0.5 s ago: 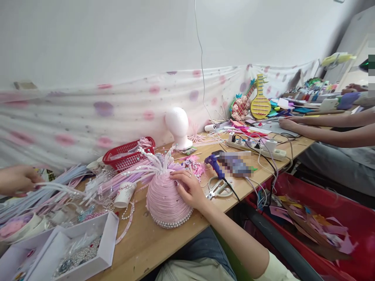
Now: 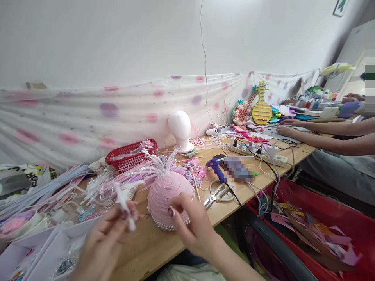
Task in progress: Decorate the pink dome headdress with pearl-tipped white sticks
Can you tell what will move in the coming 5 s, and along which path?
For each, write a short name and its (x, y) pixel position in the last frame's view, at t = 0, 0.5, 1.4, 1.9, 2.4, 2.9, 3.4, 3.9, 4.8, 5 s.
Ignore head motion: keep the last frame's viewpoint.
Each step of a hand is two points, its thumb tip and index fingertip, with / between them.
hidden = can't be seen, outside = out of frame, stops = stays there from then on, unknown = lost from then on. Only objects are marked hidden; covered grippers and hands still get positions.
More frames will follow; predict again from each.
pearl-tipped white sticks: (125, 206) (154, 207) (150, 216) (144, 223) (155, 206) (162, 192) (167, 193) (171, 198) (175, 199) (175, 201)
left hand: (127, 214)/(124, 206) (168, 213)/(163, 209) (155, 208)/(149, 204) (160, 215)/(155, 213) (168, 212)/(170, 208) (172, 202)/(173, 201) (171, 197)/(173, 198) (174, 200)/(176, 206) (174, 195)/(176, 197) (174, 196)/(176, 198)
right hand: (172, 212)/(168, 210) (172, 225)/(172, 236) (167, 225)/(167, 232) (169, 225)/(170, 232) (169, 222)/(170, 225) (169, 209)/(173, 221) (169, 205)/(171, 216) (173, 207)/(174, 218) (180, 208)/(186, 221) (179, 209)/(187, 221)

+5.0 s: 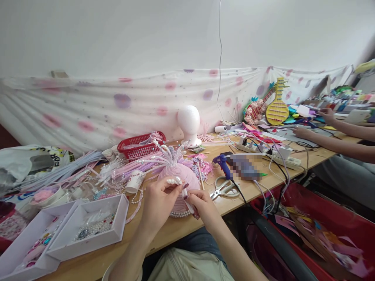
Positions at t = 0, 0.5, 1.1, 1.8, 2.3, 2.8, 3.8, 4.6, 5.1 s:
pearl-tipped white sticks: (182, 190) (179, 186) (151, 179) (156, 163) (157, 161) (157, 161) (149, 197) (151, 214) (151, 217)
left hand: (182, 185)/(184, 187) (176, 179)/(176, 182) (159, 178)/(163, 176) (161, 165)/(164, 163) (163, 165)/(165, 161) (164, 165)/(165, 164) (161, 193)/(162, 191) (160, 204)/(166, 200) (162, 203)/(167, 200)
right hand: (185, 197)/(192, 209) (181, 192)/(188, 206) (173, 189)/(179, 206) (180, 184)/(187, 200) (178, 187)/(185, 202) (177, 188)/(185, 203) (163, 202)/(165, 202) (168, 205)/(170, 217) (171, 202)/(171, 213)

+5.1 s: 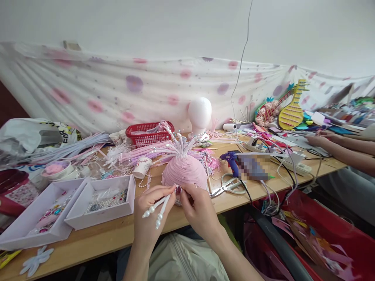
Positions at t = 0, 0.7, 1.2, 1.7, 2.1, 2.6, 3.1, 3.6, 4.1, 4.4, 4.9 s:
pearl-tipped white sticks: (162, 204) (166, 197) (158, 196) (162, 189) (160, 188) (166, 192) (175, 197) (176, 187) (177, 186) (176, 188) (175, 193)
left hand: (174, 192)/(179, 189) (176, 189)/(178, 187) (172, 186)/(170, 184) (176, 186)/(171, 185) (171, 183)/(165, 182) (180, 187)/(176, 187) (191, 194)/(188, 195) (183, 185)/(180, 188) (186, 187)/(182, 186) (184, 185)/(181, 184) (186, 194)/(185, 192)
right hand: (181, 191)/(181, 202) (183, 191)/(189, 202) (183, 190)/(188, 205) (187, 194)/(189, 212) (214, 189)/(213, 205) (261, 171)/(265, 169) (195, 206)/(201, 221) (195, 203)/(203, 223) (192, 206)/(201, 226) (191, 206)/(202, 223) (193, 195)/(194, 213)

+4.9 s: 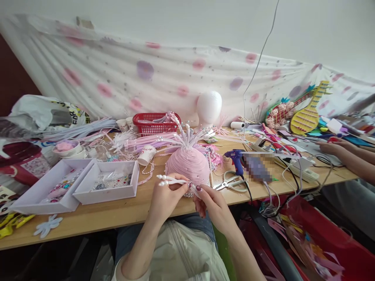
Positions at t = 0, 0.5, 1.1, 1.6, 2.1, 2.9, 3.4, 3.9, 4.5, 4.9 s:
pearl-tipped white sticks: (178, 182) (175, 183) (161, 180) (161, 181) (167, 182) (168, 181) (169, 176) (164, 176) (165, 181) (170, 187)
left hand: (189, 184)/(188, 182) (189, 184)/(184, 184) (174, 180)/(171, 181) (176, 178)/(173, 179) (178, 180)/(178, 181) (178, 181)/(181, 181) (179, 181)/(176, 176) (178, 180)/(176, 179) (179, 181)/(174, 182) (181, 182)/(179, 179)
right hand: (196, 186)/(194, 203) (183, 196)/(183, 196) (230, 148)/(227, 151) (182, 185)/(179, 182) (181, 184)/(182, 186) (183, 190)/(184, 201) (183, 189)/(184, 201) (182, 189)/(177, 193) (184, 187)/(182, 196) (185, 186)/(188, 195)

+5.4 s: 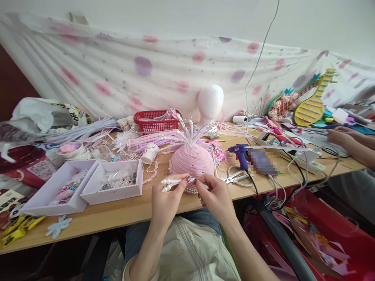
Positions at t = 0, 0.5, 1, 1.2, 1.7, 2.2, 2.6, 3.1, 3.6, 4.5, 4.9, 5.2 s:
pearl-tipped white sticks: (179, 182) (179, 179) (171, 177) (168, 177) (164, 174) (162, 174) (157, 174) (159, 177) (159, 176) (162, 176) stops
blue hot glue gun: (240, 153) (240, 153) (240, 153) (240, 153) (256, 145) (298, 146) (222, 172) (213, 177) (210, 180) (208, 187) (207, 186) (210, 184)
left hand: (189, 178)/(189, 176) (190, 174)/(189, 174) (185, 173)/(181, 172) (182, 172)/(178, 171) (178, 168)/(172, 167) (174, 170)/(169, 168) (168, 170)/(161, 168) (169, 170)/(163, 171) (168, 172)/(163, 171) (168, 171)/(162, 172) (171, 171)/(165, 172) (172, 174)/(165, 174)
right hand: (195, 181)/(197, 190) (197, 181)/(201, 191) (236, 169)/(237, 175) (241, 160)/(252, 159) (247, 144)/(247, 149) (286, 144)/(267, 153) (220, 172)/(210, 185) (210, 175)/(208, 194) (207, 180)/(206, 196) (204, 192)/(200, 188) (204, 190)/(199, 195) (206, 185)/(208, 199)

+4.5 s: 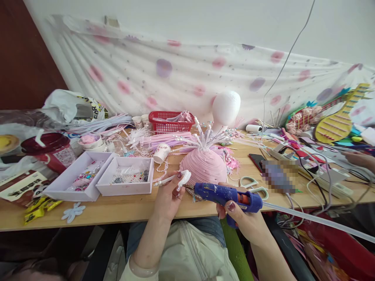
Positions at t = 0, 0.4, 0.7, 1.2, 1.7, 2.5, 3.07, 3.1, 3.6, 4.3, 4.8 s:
pearl-tipped white sticks: (175, 178) (176, 178) (176, 178) (177, 178) (178, 179) (178, 179) (178, 179) (178, 179) (179, 179) (177, 180) (177, 166)
blue hot glue gun: (227, 197) (226, 196) (229, 193) (232, 190) (232, 188) (229, 194) (235, 191) (235, 191) (233, 195) (271, 188) (262, 163)
left hand: (182, 174)/(175, 174) (185, 173)/(178, 174) (186, 177)/(178, 176) (186, 179)/(177, 178) (187, 179)/(178, 179) (188, 177)/(181, 174) (187, 179)/(177, 181) (188, 179)/(177, 180) (188, 177)/(180, 180) (185, 177)/(177, 177) (188, 165)/(179, 163)
right hand: (224, 201)/(215, 196) (223, 199)/(214, 203) (225, 194)/(224, 209) (225, 190)/(223, 202) (228, 186)/(221, 200) (226, 196)/(224, 214) (228, 189)/(222, 201) (228, 188)/(222, 201) (226, 193)/(218, 200) (263, 180)/(255, 190) (253, 162)/(254, 171)

